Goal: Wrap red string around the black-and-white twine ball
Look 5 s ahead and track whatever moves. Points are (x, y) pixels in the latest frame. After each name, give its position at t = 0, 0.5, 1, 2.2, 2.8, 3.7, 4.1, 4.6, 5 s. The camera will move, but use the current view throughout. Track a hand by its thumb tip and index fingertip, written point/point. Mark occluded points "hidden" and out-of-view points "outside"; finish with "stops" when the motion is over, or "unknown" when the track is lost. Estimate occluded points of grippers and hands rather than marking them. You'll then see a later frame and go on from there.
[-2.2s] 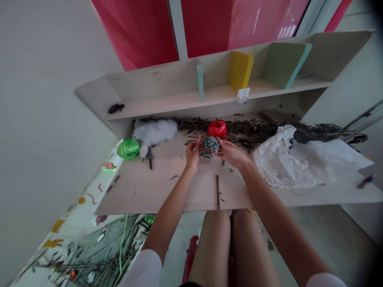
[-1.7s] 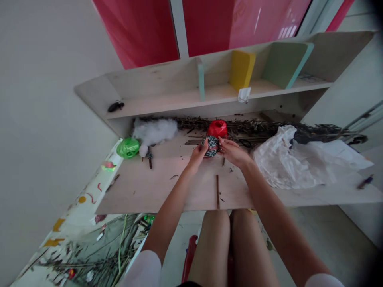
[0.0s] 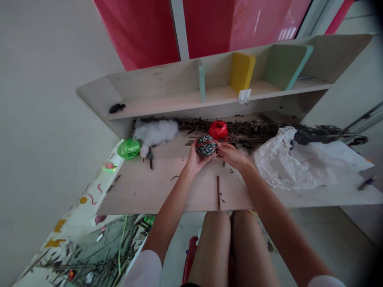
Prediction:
left hand: (196, 140)/(209, 143) (201, 140)/(207, 145) (212, 143)/(211, 145) (197, 141)/(203, 139) (203, 140)/(204, 137) (213, 147)/(210, 143) (205, 144)/(208, 141) (203, 141)/(206, 138) (200, 141)/(204, 137)

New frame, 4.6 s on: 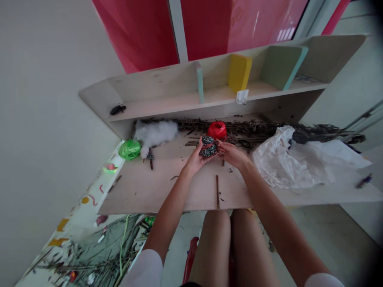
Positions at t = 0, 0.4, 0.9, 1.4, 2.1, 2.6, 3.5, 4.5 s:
left hand: (202, 141)/(205, 138) (200, 141)/(203, 138) (194, 140)/(205, 138) (196, 143)/(208, 143) (200, 140)/(203, 146) (211, 145)/(208, 143) (197, 140)/(201, 138) (200, 140)/(207, 144)

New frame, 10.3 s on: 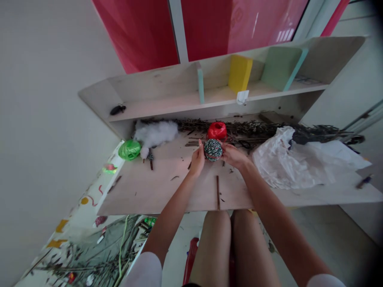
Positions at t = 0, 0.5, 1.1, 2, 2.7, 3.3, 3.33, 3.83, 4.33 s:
black-and-white twine ball: (213, 149) (210, 147) (207, 148) (199, 146) (203, 148) (210, 152) (211, 152) (210, 151) (210, 147)

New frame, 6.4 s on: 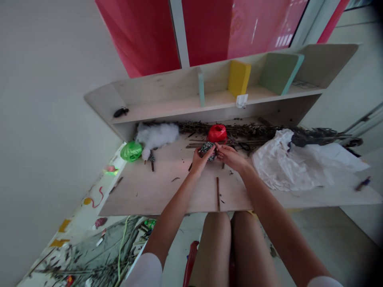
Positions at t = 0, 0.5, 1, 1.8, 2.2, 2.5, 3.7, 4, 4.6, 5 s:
left hand: (211, 148)/(206, 146) (200, 145)/(204, 143) (192, 142)/(205, 144) (196, 145)/(208, 146) (198, 145)/(209, 146) (199, 143)/(205, 146) (199, 146)/(203, 142) (201, 144)/(206, 142) (204, 148)/(207, 145) (205, 147)/(206, 146)

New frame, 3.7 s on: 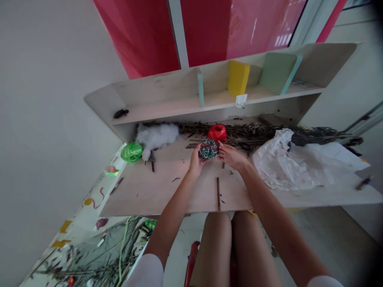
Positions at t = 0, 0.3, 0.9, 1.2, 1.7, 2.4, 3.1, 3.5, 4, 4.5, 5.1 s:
left hand: (199, 146)/(203, 142) (202, 144)/(206, 142) (204, 148)/(207, 145) (205, 147)/(206, 146) (199, 146)/(201, 143) (202, 146)/(205, 142) (206, 146)/(208, 149) (203, 146)/(204, 144) (203, 145)/(204, 142) (194, 144)/(202, 142) (195, 146)/(207, 144)

